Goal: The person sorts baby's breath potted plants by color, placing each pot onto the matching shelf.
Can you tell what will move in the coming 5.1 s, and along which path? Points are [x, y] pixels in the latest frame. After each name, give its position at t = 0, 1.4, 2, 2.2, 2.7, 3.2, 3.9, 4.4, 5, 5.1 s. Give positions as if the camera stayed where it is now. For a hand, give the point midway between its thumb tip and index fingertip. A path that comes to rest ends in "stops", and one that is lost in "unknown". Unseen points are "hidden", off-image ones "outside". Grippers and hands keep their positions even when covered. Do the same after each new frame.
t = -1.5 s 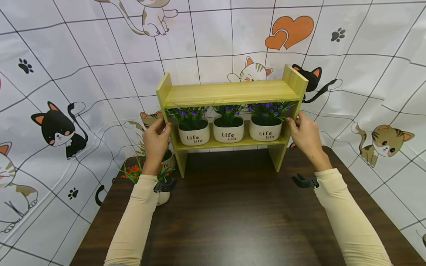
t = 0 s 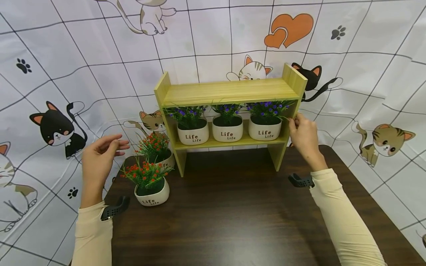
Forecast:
white pot with orange-red flowers: [150, 186] [150, 186] [153, 185] [154, 185] [154, 185] [153, 172] [158, 155] [164, 143] [184, 121] [188, 118]
left hand: [120, 136] [137, 188] [143, 188] [143, 189] [144, 189] [144, 178] [148, 163] [154, 150] [171, 130] [176, 127]

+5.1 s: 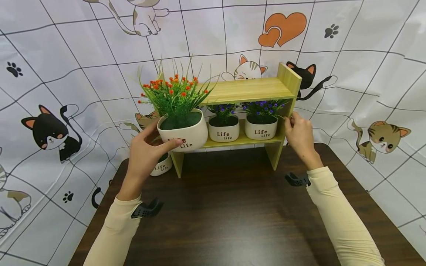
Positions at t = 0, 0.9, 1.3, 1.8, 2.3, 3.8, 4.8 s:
white pot with orange-red flowers: [181, 118] [214, 80] [229, 72] [244, 67] stops
left hand: [171, 128] [204, 92] [218, 83] [233, 75] [237, 77] [223, 75] [166, 103]

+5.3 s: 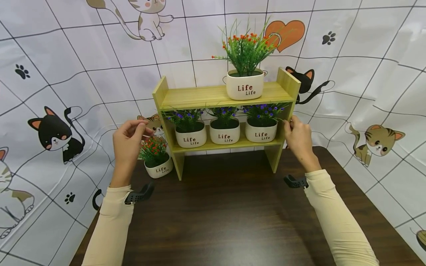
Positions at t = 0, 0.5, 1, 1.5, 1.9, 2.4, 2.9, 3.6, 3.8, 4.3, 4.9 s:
white pot with orange-red flowers: [157, 160] [157, 160] [157, 160] [157, 160] [157, 159] [158, 159] [159, 159] [154, 152] [152, 150] [147, 145] [144, 134]
left hand: [145, 123] [136, 142] [140, 161] [141, 166] [146, 165] [152, 165] [152, 165] [148, 158] [144, 157] [140, 152] [133, 144]

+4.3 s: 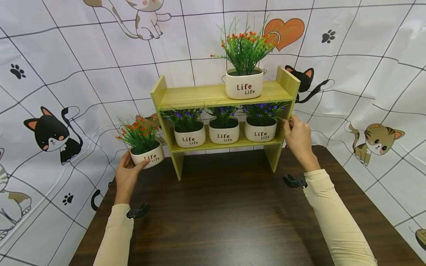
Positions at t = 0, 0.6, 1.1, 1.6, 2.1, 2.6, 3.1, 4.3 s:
white pot with orange-red flowers: [144, 146] [139, 136] [134, 127] [134, 117] [145, 103] [162, 91] [174, 78] [195, 72]
left hand: [138, 152] [132, 144] [126, 136] [126, 128] [138, 115] [152, 103] [164, 91] [187, 80]

